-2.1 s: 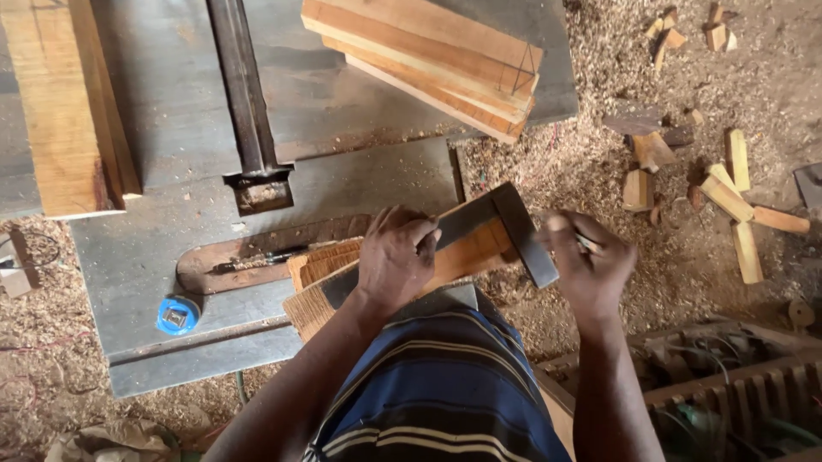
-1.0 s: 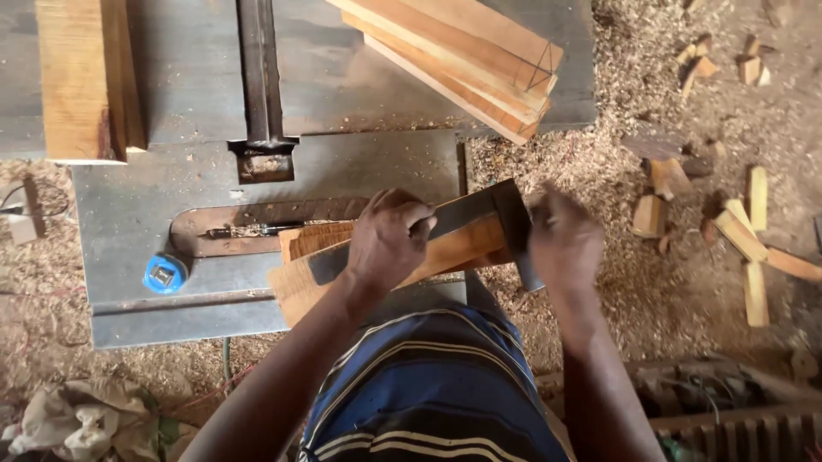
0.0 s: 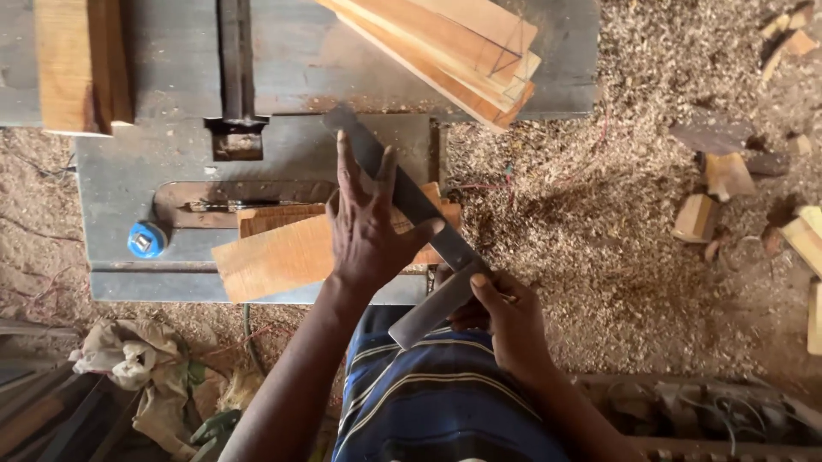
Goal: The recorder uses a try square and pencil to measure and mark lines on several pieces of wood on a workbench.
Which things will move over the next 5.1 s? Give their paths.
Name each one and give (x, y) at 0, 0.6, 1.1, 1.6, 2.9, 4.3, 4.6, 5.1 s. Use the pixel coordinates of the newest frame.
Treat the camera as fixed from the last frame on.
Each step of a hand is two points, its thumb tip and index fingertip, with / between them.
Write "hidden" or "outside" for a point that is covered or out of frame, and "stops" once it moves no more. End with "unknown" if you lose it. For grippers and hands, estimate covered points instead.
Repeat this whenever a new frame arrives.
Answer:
metal try square: (443, 240) (443, 239) (436, 235) (433, 235) (411, 215) (435, 225) (433, 228) (364, 222)
pencil: hidden (482, 233) (470, 221) (513, 253) (487, 239) (481, 248) (482, 213) hidden
short wooden plank: (324, 249) (324, 249) (324, 249) (324, 249) (324, 249) (324, 249) (324, 249) (313, 236)
left hand: (437, 231)/(390, 144) (438, 232)/(388, 148) (436, 230)/(386, 149) (434, 233)/(382, 149) (414, 209)/(397, 141) (436, 209)/(414, 143) (434, 207)/(414, 143) (351, 167)/(308, 160)
right hand: (480, 277)/(466, 283) (465, 229)/(463, 220) (453, 214)/(450, 208) (493, 248)/(494, 245) (473, 234)/(472, 223) (461, 228)/(461, 234) (466, 214)/(463, 224) (426, 255)/(415, 203)

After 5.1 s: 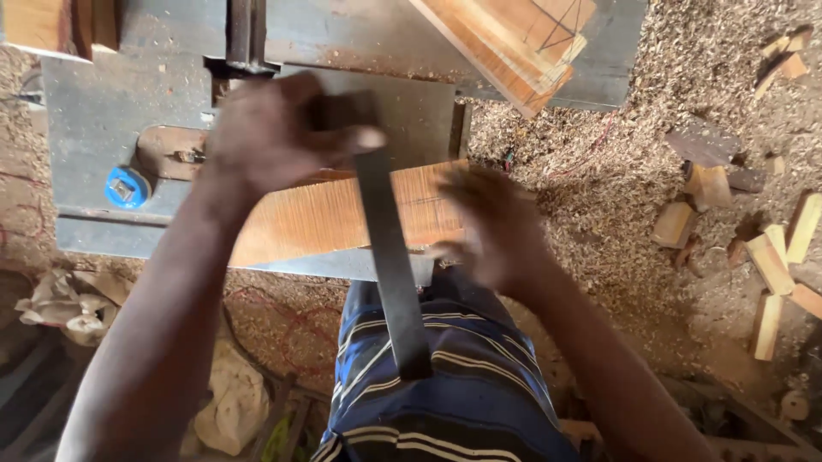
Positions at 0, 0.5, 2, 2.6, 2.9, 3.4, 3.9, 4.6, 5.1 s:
metal try square: (379, 205) (214, 344) (459, 240) (462, 240) (458, 244) (465, 243) (495, 198) (478, 237) (442, 231)
pencil: hidden hidden (517, 376) (487, 298) (481, 297) (492, 282) hidden hidden hidden
short wooden plank: (347, 216) (382, 31) outside stops
left hand: (376, 143)/(325, 128) (121, 302)/(120, 315) (460, 219)/(441, 157) (460, 219)/(441, 157) (457, 224)/(439, 170) (465, 222)/(443, 177) (464, 177)/(439, 166) (416, 299)/(420, 227) (386, 255)/(381, 216)
right hand: (439, 250)/(438, 193) (440, 122)/(468, 25) (484, 366)/(506, 331) (480, 293)/(490, 283) (478, 286)/(485, 276) (484, 271)/(486, 259) (591, 333)/(601, 309) (536, 276)/(532, 269) (494, 267)/(496, 259)

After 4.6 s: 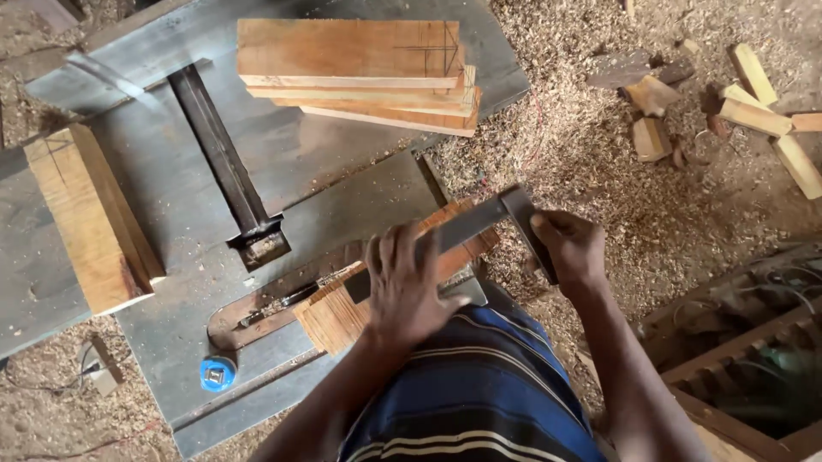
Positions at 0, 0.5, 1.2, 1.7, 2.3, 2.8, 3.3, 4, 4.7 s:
metal try square: (478, 218) (451, 235) (460, 240) (443, 248) (456, 241) (444, 217) (440, 218) (438, 219) (455, 254)
pencil: hidden hidden (548, 223) (481, 210) (562, 213) (517, 220) (534, 222) hidden hidden
left hand: (467, 290)/(433, 234) (424, 278)/(402, 253) (424, 275)/(404, 256) (424, 274)/(409, 270) (425, 277)/(404, 256) (397, 235)/(396, 232) (395, 236)/(396, 232) (400, 232)/(398, 231) (423, 225)/(375, 175)
right hand: (539, 218)/(533, 217) (506, 236)/(504, 231) (530, 215)/(528, 207) (469, 209)/(474, 222) (538, 197)/(537, 208) (499, 217)/(498, 213) (508, 209)/(507, 207) (447, 248)/(446, 247) (497, 282)/(499, 285)

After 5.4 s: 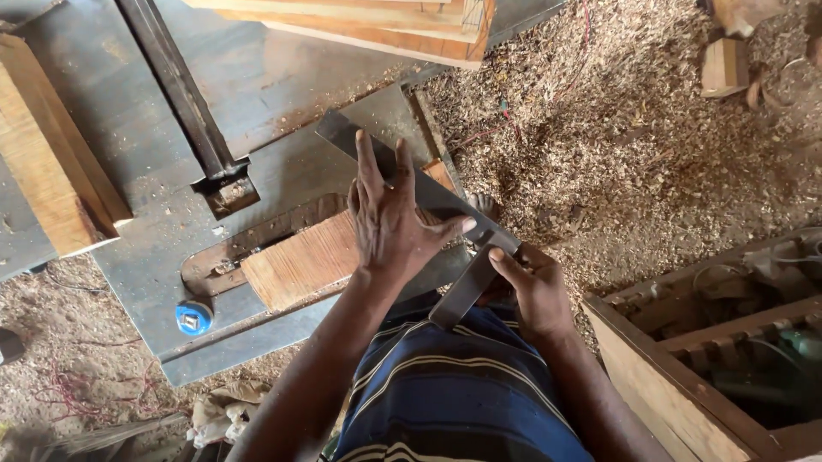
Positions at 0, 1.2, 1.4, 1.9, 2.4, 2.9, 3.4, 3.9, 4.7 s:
metal try square: (452, 210) (444, 205) (443, 206) (450, 219) (535, 238) (414, 222) (462, 211) (467, 217) (471, 215)
pencil: hidden (501, 212) (496, 208) (549, 229) (573, 312) (550, 292) (520, 226) (517, 224) (514, 212)
left hand: (468, 226)/(398, 137) (473, 225)/(405, 135) (473, 218)/(405, 140) (478, 240)/(405, 145) (513, 325)/(494, 257) (413, 177)/(403, 138) (464, 186)/(453, 122) (472, 195)/(449, 135) (475, 186)/(448, 135)
right hand: (496, 250)/(486, 252) (477, 200)/(473, 200) (476, 194)/(471, 197) (524, 230)/(524, 226) (533, 292)/(529, 281) (539, 265)/(520, 258) (508, 212)/(509, 203) (504, 208)/(503, 202) (506, 205)/(501, 200)

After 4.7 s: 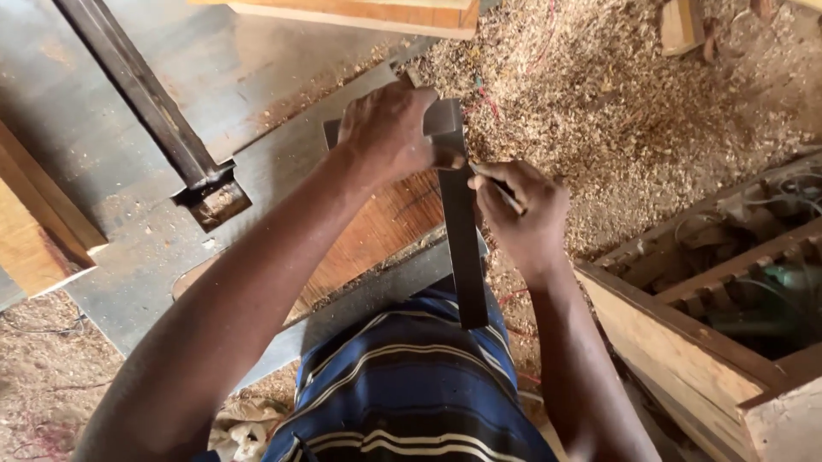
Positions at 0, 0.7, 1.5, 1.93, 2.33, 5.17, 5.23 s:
metal try square: (456, 199) (469, 195) (637, 247) (620, 241) (626, 248) outside outside
pencil: (498, 190) (531, 270) (620, 343) (607, 337) (606, 344) hidden hidden
short wooden plank: (379, 231) (379, 231) (310, 117) (387, 212) (318, 151) hidden hidden
short wooden plank: hidden hidden (394, 239) (394, 239) (370, 167) hidden hidden
left hand: (456, 169)/(422, 121) (463, 161)/(433, 131) (339, 194)/(300, 86) (392, 265)/(389, 168) (337, 218)/(314, 104) unknown
right hand: (489, 184)/(484, 179) (502, 267)/(517, 239) (578, 330)/(589, 335) (564, 326)/(576, 324) (564, 331)/(577, 328) outside outside

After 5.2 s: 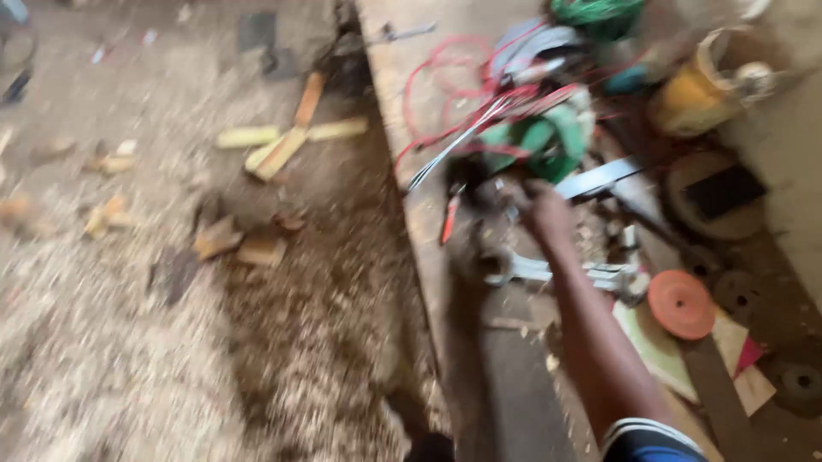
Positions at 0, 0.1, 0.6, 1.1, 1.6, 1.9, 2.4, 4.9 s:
short wooden plank: hidden hidden outside outside outside (530, 460) (748, 443) hidden
short wooden plank: hidden hidden outside outside outside outside (702, 442) hidden
short wooden plank: outside outside outside outside outside outside (515, 411) hidden
right hand: (506, 190)/(519, 194) (501, 196)/(514, 203) outside outside outside outside/(547, 453) outside/(801, 427) unknown

